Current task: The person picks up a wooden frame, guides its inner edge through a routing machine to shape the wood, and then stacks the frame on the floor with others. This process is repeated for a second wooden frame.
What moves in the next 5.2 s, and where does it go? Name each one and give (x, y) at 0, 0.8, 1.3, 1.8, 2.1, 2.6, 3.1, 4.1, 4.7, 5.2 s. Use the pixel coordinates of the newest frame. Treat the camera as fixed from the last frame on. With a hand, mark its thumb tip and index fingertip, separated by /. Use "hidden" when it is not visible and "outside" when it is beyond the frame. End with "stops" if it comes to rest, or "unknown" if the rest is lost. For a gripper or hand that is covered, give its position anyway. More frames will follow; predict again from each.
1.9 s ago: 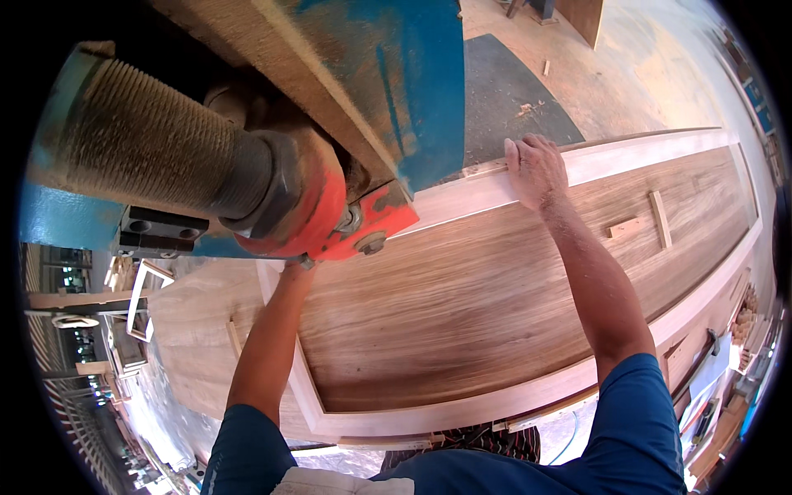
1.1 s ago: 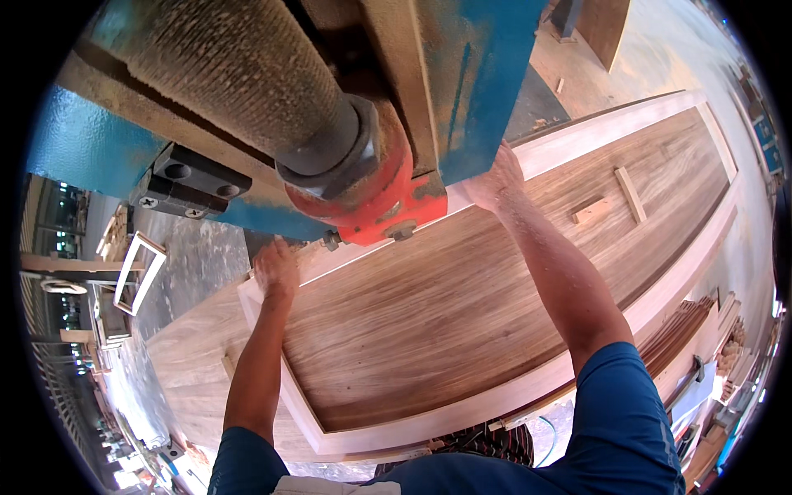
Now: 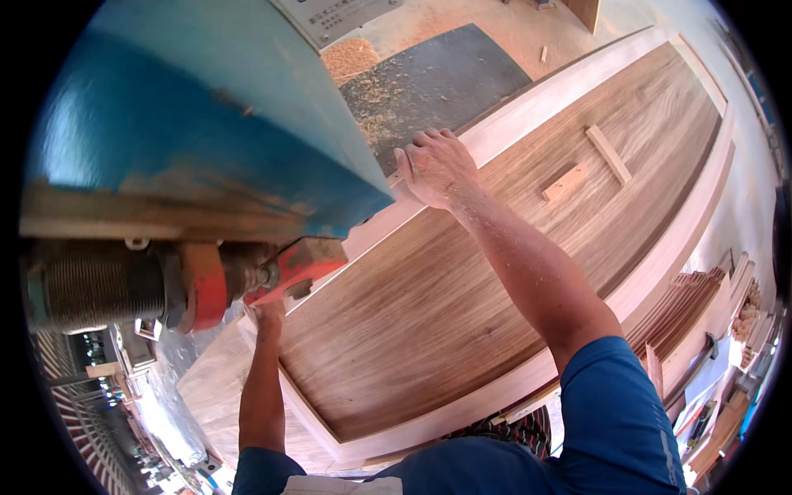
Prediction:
long pale wooden frame: (483, 272) (470, 270) (452, 294) (461, 294) (468, 292) (467, 291) (465, 288) (453, 285) (449, 285) (446, 286)
large wooden jig board with stop blocks: (439, 303) (424, 302) (405, 319) (412, 317) (419, 316) (424, 314) (423, 310) (414, 307) stops
left hand: (268, 281)/(265, 282) (285, 274)/(271, 267) (292, 303)/(264, 275) (292, 303)/(264, 274) (292, 302)/(264, 272) (295, 301)/(267, 269) (298, 300)/(268, 267) (304, 300)/(273, 267) stops
right hand: (400, 154)/(413, 162) (404, 140)/(414, 144) (412, 138)/(425, 133) (414, 136)/(426, 137) (418, 131)/(429, 135) (424, 131)/(436, 136) (426, 130)/(437, 132) (429, 122)/(444, 122) stops

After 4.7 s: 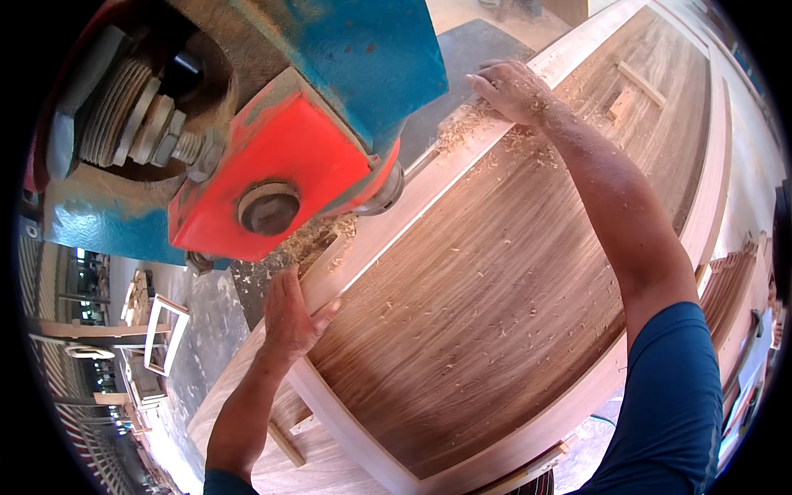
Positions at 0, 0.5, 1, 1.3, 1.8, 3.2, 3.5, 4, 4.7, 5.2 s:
large wooden jig board with stop blocks: (476, 299) (475, 301) (473, 298) (474, 300) (474, 300) (466, 301) (463, 291) (458, 286) stops
left hand: (334, 305)/(296, 267) (336, 304)/(298, 268) (341, 304)/(302, 269) (341, 305)/(303, 272) (343, 304)/(305, 273) (338, 293)/(300, 259) (332, 276)/(293, 239) (334, 265)/(297, 227) (332, 263)/(303, 218) (330, 261)/(311, 209)
right hand: (471, 79)/(481, 84) (470, 75)/(487, 83) (471, 75)/(485, 81) (471, 75)/(482, 81) (472, 76)/(482, 79) (476, 73)/(487, 69) (488, 69)/(494, 71) (500, 70)/(504, 72) (494, 73)/(504, 81) (499, 76)/(510, 86)

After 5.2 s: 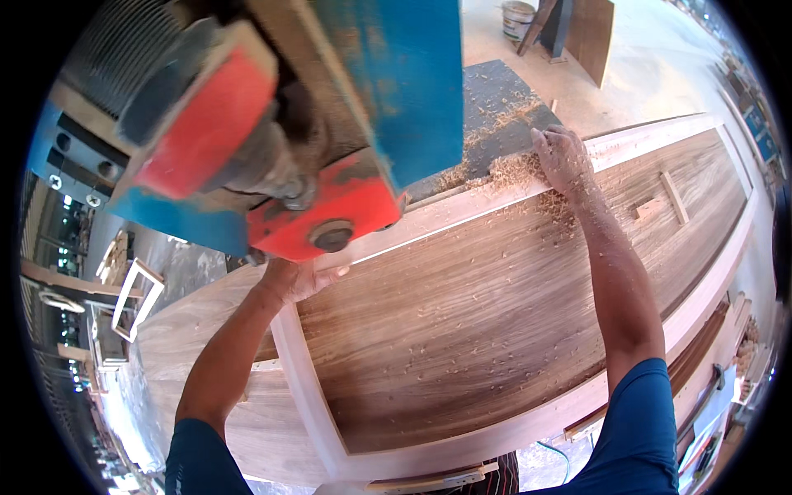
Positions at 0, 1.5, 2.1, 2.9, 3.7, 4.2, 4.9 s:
long pale wooden frame: (514, 297) (543, 289) (548, 292) (567, 286) (593, 318) (508, 478) outside
large wooden jig board with stop blocks: (458, 316) (479, 312) (471, 303) (221, 338) stops
left hand: (341, 275)/(330, 220) (340, 286)/(317, 240) (337, 278)/(309, 235) (332, 374)/(295, 345) (290, 422)/(304, 424) outside/(302, 489) outside
right hand: (537, 133)/(542, 141) (532, 141)/(534, 151) (563, 159)/(562, 145) (659, 286)/(698, 278) (717, 281)/(710, 271) (707, 330)/(703, 292) unknown

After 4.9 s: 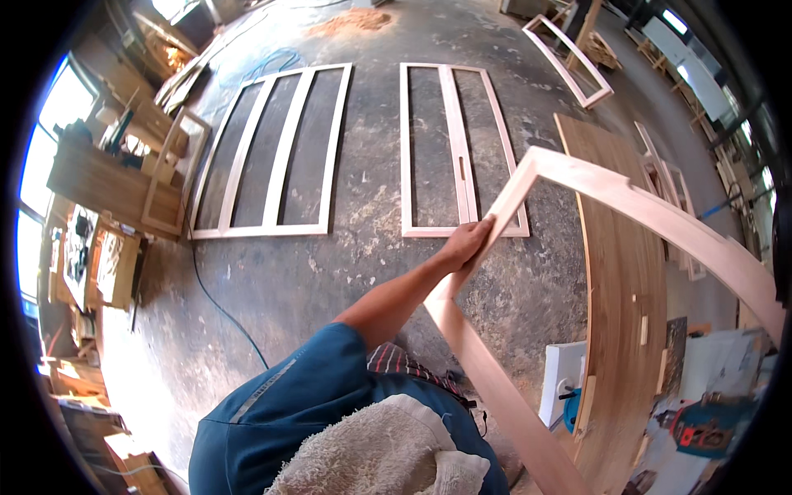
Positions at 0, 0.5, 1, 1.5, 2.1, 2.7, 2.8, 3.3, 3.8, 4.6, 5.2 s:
long pale wooden frame: (631, 346) (532, 184) (434, 149) (349, 199) (331, 169) (345, 167) (349, 164) (357, 145) (376, 162) (388, 187) (380, 136)
long pale wooden frame: (312, 146) (312, 146) (312, 146) (312, 146) (312, 146) (312, 146) (312, 146) (312, 146) (312, 146) (312, 146) (303, 182)
left hand: (493, 219)/(493, 240) (298, 223)/(312, 241) (232, 270)/(244, 281) (215, 325)/(227, 334) (251, 226)/(262, 235) (285, 216)/(295, 224) (294, 218)/(304, 228) (324, 215)/(345, 228) (346, 239)/(348, 253) (324, 268)/(317, 269) (323, 266)/(317, 269)
right hand: (677, 438)/(699, 411) (691, 282)/(703, 237) (452, 121)/(456, 111) (386, 150)/(380, 156) (373, 127)/(364, 135) (379, 122)/(373, 131) (382, 125)/(376, 134) (395, 197)/(391, 206) (409, 215)/(402, 220) (400, 239)/(401, 246) (321, 240)/(320, 234)

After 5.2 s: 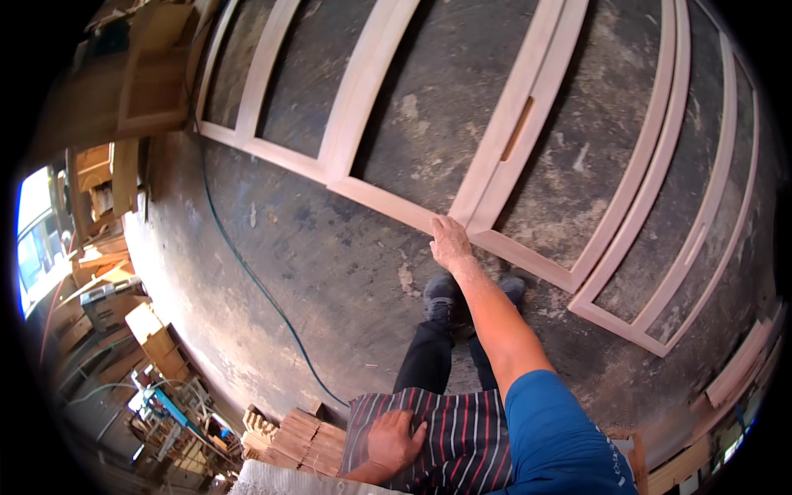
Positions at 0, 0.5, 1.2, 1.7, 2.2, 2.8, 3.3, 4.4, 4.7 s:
long pale wooden frame: (436, 97) (426, 85) hidden hidden hidden outside outside outside outside
left hand: (424, 426)/(411, 416) (427, 426)/(416, 420) (67, 207)/(147, 143) unknown
right hand: (435, 238)/(436, 220) (420, 230)/(432, 207) unknown

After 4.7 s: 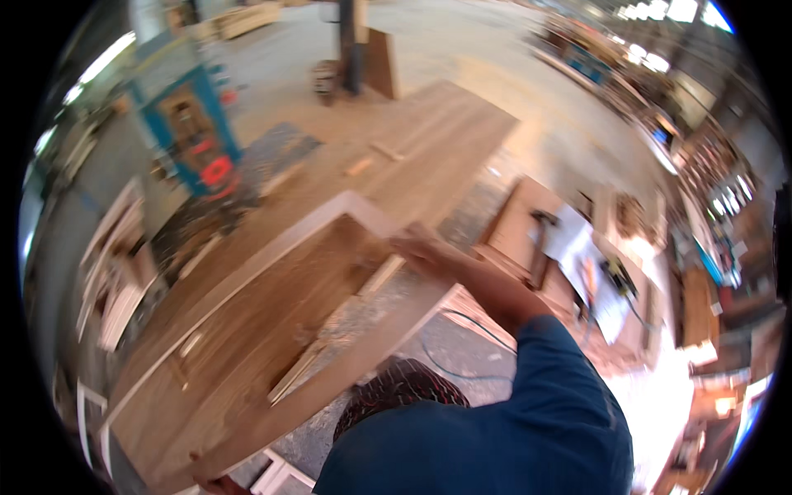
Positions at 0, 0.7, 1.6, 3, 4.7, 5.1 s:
long pale wooden frame: (266, 340) (256, 322) (245, 303) (240, 329) (242, 355) (277, 328)
orange air blow gun with blue hose: (589, 278) (589, 278) (534, 269) hidden (378, 167) (511, 219)
left hand: (195, 474)/(190, 466) (161, 439)/(160, 425) (139, 421)/(133, 409) (170, 440)/(167, 428) (216, 449)/(216, 438) (212, 438)/(215, 429)
right hand: (399, 248)/(399, 248) (546, 242)/(549, 240) (524, 276)/(521, 272) (395, 269)/(392, 265) (376, 178)/(381, 171) (512, 235)/(519, 230)

